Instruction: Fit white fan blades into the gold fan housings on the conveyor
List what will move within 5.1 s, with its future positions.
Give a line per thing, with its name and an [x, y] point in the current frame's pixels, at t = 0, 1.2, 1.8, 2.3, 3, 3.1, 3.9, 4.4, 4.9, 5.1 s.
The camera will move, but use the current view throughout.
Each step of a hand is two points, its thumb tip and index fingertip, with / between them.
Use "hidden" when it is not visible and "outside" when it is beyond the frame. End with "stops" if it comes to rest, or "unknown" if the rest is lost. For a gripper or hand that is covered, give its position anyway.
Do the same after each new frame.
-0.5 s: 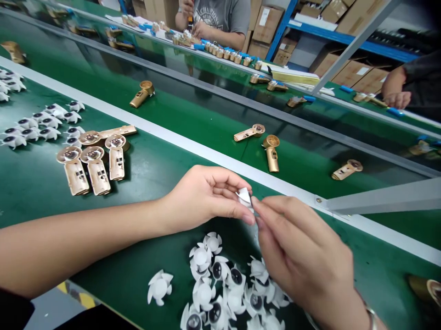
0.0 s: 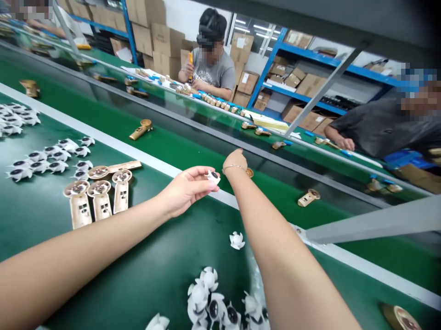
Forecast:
gold fan housing: hidden [236, 210] [248, 185] [226, 180] stops
white fan blade: [213, 178] [226, 202] [244, 181] hidden hidden hidden hidden hidden hidden hidden
white fan blade: [237, 240] [237, 240] [237, 240] [237, 240] hidden hidden [224, 243] [230, 234] [233, 233] [232, 224]
left hand: [217, 183]/[214, 173] [234, 217]/[232, 198] [225, 276]/[230, 248] [237, 261]/[245, 237] [240, 257]/[239, 221] [238, 272]/[236, 230] [220, 248]/[231, 241] [236, 249]/[237, 236] [239, 250]/[240, 233] [240, 238]/[238, 226]
right hand: [224, 153]/[231, 153] [236, 219]/[229, 207] [248, 188]/[252, 177] [291, 268]/[286, 266] [254, 228]/[252, 233] [251, 231]/[249, 238] [232, 247]/[229, 253] [240, 238]/[237, 243] [244, 240]/[241, 244] [246, 251]/[235, 238]

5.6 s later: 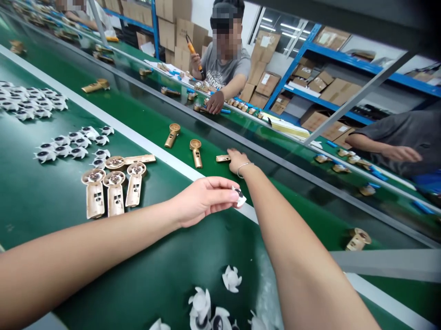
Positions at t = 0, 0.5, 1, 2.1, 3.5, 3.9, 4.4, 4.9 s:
gold fan housing: [226, 158] [267, 233] [263, 242] [263, 231] [235, 181] stops
white fan blade: [239, 197] [247, 208] [247, 237] [255, 217] hidden hidden hidden hidden
white fan blade: [232, 279] [232, 279] [232, 279] [232, 279] [266, 264] [268, 274] [261, 267] [258, 258]
left hand: [240, 194]/[237, 189] [250, 222]/[254, 201] [254, 253]/[256, 230] [255, 247]/[249, 196] [272, 284]/[267, 256] [278, 307]/[269, 263] [272, 297]/[262, 259] [269, 283]/[262, 251]
right hand: [227, 155]/[230, 149] [263, 247]/[276, 202] [258, 256]/[264, 220] [261, 233]/[264, 202] [295, 289]/[294, 300] [283, 279]/[281, 289] [274, 278]/[270, 284] [274, 278]/[264, 269]

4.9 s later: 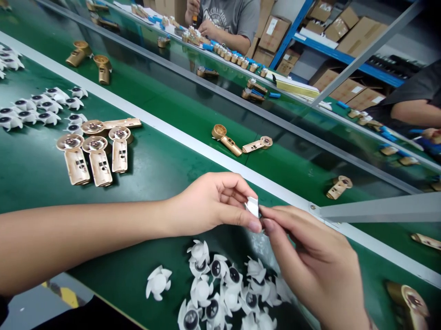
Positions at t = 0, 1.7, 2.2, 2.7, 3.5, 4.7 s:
gold fan housing: [257, 144] [257, 144] [257, 144] [257, 144] [257, 144] [175, 120]
white fan blade: [253, 207] hidden [258, 208] [260, 215] [250, 205] [170, 128]
right hand: [269, 227]/[259, 218] [308, 266]/[300, 270] [299, 235]/[297, 242] [272, 221]/[272, 227] [278, 222]/[274, 224] [186, 140]/[197, 108]

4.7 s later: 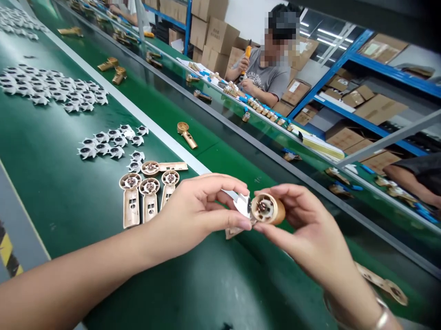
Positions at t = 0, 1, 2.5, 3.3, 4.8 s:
gold fan housing: [260, 213] [270, 256] [210, 150] stops
white fan blade: [242, 205] [254, 248] [217, 144] stops
white fan blade: outside outside outside outside [298, 285]
gold fan housing: [169, 188] [169, 188] [191, 190] [190, 205] [190, 205]
gold fan housing: [150, 199] [150, 199] [177, 180] [170, 192] [170, 192]
gold fan housing: [164, 167] [164, 167] [175, 162] [166, 163] [166, 163]
left hand: [253, 225]/[250, 198] [262, 280]/[265, 242] [213, 230]/[201, 221] outside [316, 327]/[296, 276]
right hand: [256, 221]/[269, 191] [270, 276]/[268, 240] outside outside [304, 248]/[295, 225]

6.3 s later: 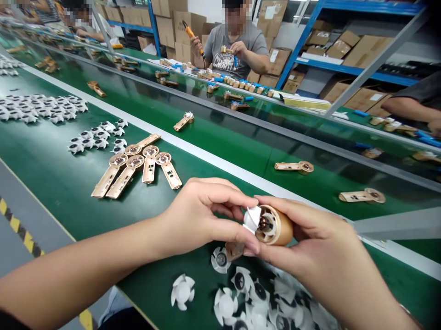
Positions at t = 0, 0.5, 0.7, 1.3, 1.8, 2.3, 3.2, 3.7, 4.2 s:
gold fan housing: [270, 227] [266, 235] [258, 240] [235, 149] [208, 135] stops
gold fan housing: [294, 167] [294, 167] [294, 167] [294, 167] [294, 167] [294, 167] [294, 167] [223, 130] [276, 184]
white fan blade: [252, 220] [249, 222] [250, 225] [238, 141] [209, 126] stops
white fan blade: [220, 259] [220, 259] [220, 259] [220, 259] [233, 238] [247, 226] [245, 225] [223, 179] [225, 174]
left hand: [261, 247]/[259, 207] [263, 249]/[262, 220] [265, 253]/[262, 237] [211, 291]/[238, 256] [236, 250]/[237, 240] [257, 245]/[253, 228] [263, 247]/[252, 233] [233, 190]/[221, 175] [239, 194]/[235, 173]
right hand: [244, 240]/[251, 207] [259, 229]/[255, 205] [257, 238]/[249, 210] [245, 132]/[247, 129] [362, 304]/[355, 298] [346, 278]/[340, 279] [275, 253]/[250, 235] [225, 132]/[230, 131] [261, 202]/[273, 173]

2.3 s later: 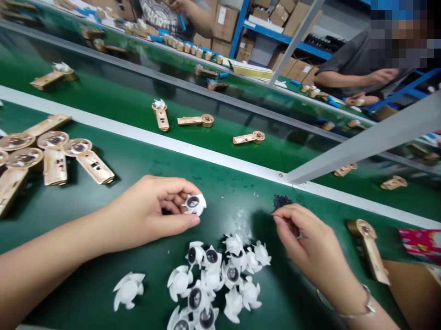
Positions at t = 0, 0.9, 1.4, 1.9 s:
gold fan housing: [196, 120] [196, 120] [163, 113] [209, 167]
white fan blade: [194, 204] [173, 203] [154, 157] [142, 150]
left hand: [199, 219]/[199, 204] [192, 223]/[189, 210] [165, 170]/[150, 155] [160, 173]/[158, 149]
right hand: [276, 220]/[272, 222] [211, 222]/[182, 214] [162, 104]/[171, 103] [191, 176]/[206, 142]

